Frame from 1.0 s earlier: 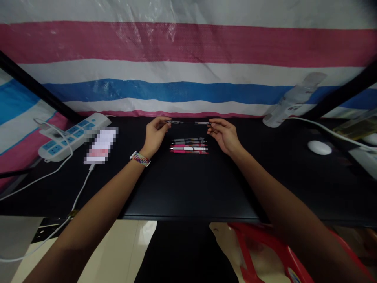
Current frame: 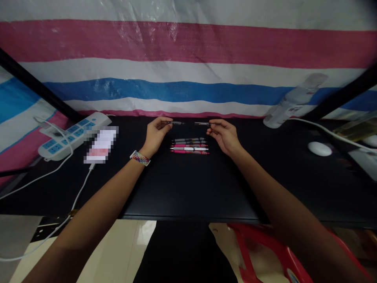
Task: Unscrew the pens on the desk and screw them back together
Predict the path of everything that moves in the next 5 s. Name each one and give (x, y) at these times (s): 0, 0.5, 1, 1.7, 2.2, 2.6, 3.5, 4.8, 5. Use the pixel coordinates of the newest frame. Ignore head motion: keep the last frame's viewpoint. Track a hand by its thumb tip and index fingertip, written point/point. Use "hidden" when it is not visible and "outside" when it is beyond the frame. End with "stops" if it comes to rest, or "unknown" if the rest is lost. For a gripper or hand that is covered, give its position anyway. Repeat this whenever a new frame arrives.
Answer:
left hand: (174, 126)/(174, 121) (180, 129)/(179, 127) (182, 132)/(180, 119) (182, 130)/(182, 128) stops
right hand: (209, 125)/(210, 122) (205, 127)/(205, 125) (203, 127)/(204, 124) (203, 127)/(203, 125) (207, 123)/(204, 121) stops

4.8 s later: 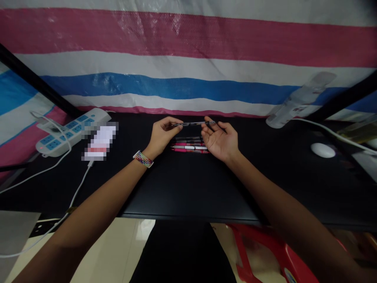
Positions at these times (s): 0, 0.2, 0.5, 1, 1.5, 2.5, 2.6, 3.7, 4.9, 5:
black gel pen: (196, 123) (195, 124) (196, 124) (196, 123) (196, 124) (192, 132) (191, 133) stops
left hand: (184, 126)/(182, 123) (184, 126)/(182, 123) (184, 127)/(182, 124) (184, 127)/(182, 124) (184, 127)/(182, 124) (182, 132)/(183, 132) (181, 133)/(182, 133) (183, 126)/(186, 130) (177, 123)/(182, 127) (177, 123)/(183, 128)
right hand: (215, 122)/(206, 119) (215, 123)/(206, 118) (213, 123)/(208, 118) (216, 121)/(207, 118) (215, 122)/(208, 118) (204, 132)/(199, 132) (203, 134)/(198, 133) (199, 130)/(193, 127) (186, 153)/(183, 157) (185, 153)/(183, 155)

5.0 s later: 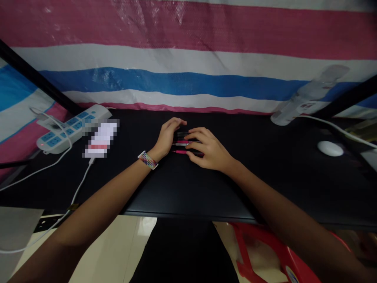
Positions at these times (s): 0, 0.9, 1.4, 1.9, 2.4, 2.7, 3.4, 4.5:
red gel pen: (190, 153) (195, 131) (194, 123) (193, 126) (192, 125) (192, 123) (194, 121) (194, 119)
left hand: (179, 120)/(185, 125) (193, 129)/(193, 129) (183, 121)/(184, 122) (181, 114)/(178, 132) (189, 124)/(183, 119) (187, 125)/(184, 116) (180, 118)/(179, 122) (174, 108)/(175, 124)
right hand: (187, 151)/(185, 153) (198, 134)/(196, 134) (206, 122)/(206, 122) (204, 123)/(204, 122) (205, 124)/(206, 122) (207, 123)/(207, 121) (210, 121)/(211, 120) (217, 121)/(216, 116)

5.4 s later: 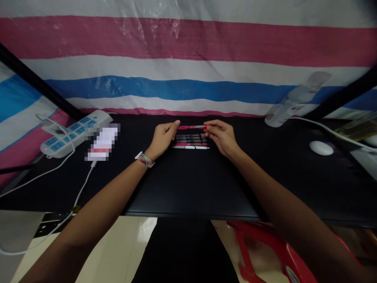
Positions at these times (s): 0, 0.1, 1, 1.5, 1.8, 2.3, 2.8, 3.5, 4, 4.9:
left hand: (180, 119)/(173, 139) (183, 122)/(177, 133) (181, 123)/(183, 124) (185, 130)/(186, 128) (185, 127)/(185, 123) (185, 127)/(184, 122) stops
right hand: (204, 127)/(205, 124) (204, 126)/(205, 125) (205, 126)/(206, 124) (207, 127)/(208, 126) (214, 119)/(206, 119) (213, 119)/(205, 117) (214, 118)/(205, 117) (214, 119)/(205, 117) (217, 116)/(205, 115) (212, 120)/(204, 116)

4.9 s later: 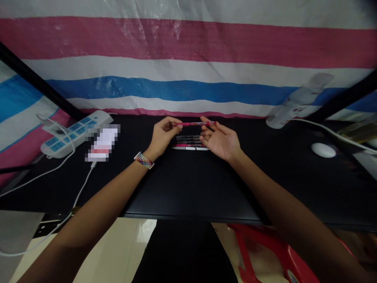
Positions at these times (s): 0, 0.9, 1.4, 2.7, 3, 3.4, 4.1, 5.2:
red gel pen: (195, 123) (196, 124) (194, 125) (190, 134) (190, 138) stops
white pen with grey grip: (191, 149) (191, 149) (191, 149) (191, 149) (191, 149) (191, 149) (191, 149) (188, 161)
left hand: (184, 125)/(182, 123) (186, 129)/(184, 125) (186, 128)/(184, 124) (180, 133)/(183, 134) (179, 132)/(183, 132) (182, 122)/(187, 129) (185, 127)/(190, 135) (177, 121)/(184, 130)
right hand: (212, 121)/(205, 117) (214, 122)/(209, 118) (214, 122)/(208, 119) (201, 136)/(195, 134) (200, 136)/(195, 133) (204, 128)/(198, 126) (203, 131)/(197, 133) (187, 155)/(190, 158)

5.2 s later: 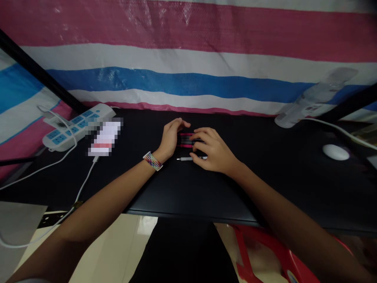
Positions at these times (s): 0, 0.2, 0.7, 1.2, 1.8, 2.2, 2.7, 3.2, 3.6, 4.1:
white pen with grey grip: (193, 159) (193, 162) (195, 148) (199, 131) (199, 127) (201, 124) (201, 123) (201, 122) (202, 121) (201, 118)
left hand: (181, 117)/(188, 126) (181, 116)/(187, 126) (183, 115)/(190, 124) (197, 128)/(196, 128) (190, 121)/(188, 131) (192, 125)/(191, 123) (191, 120)/(187, 124) (191, 123)/(187, 119) (189, 121)/(185, 118) (180, 118)/(182, 114)
right hand: (191, 152)/(194, 155) (189, 160)/(194, 159) (191, 149)/(190, 149) (207, 128)/(205, 132) (207, 128)/(208, 126) (210, 127)/(212, 122) (212, 125)/(212, 120) (212, 124)/(213, 120) (214, 122)/(215, 119) (220, 122)/(220, 118)

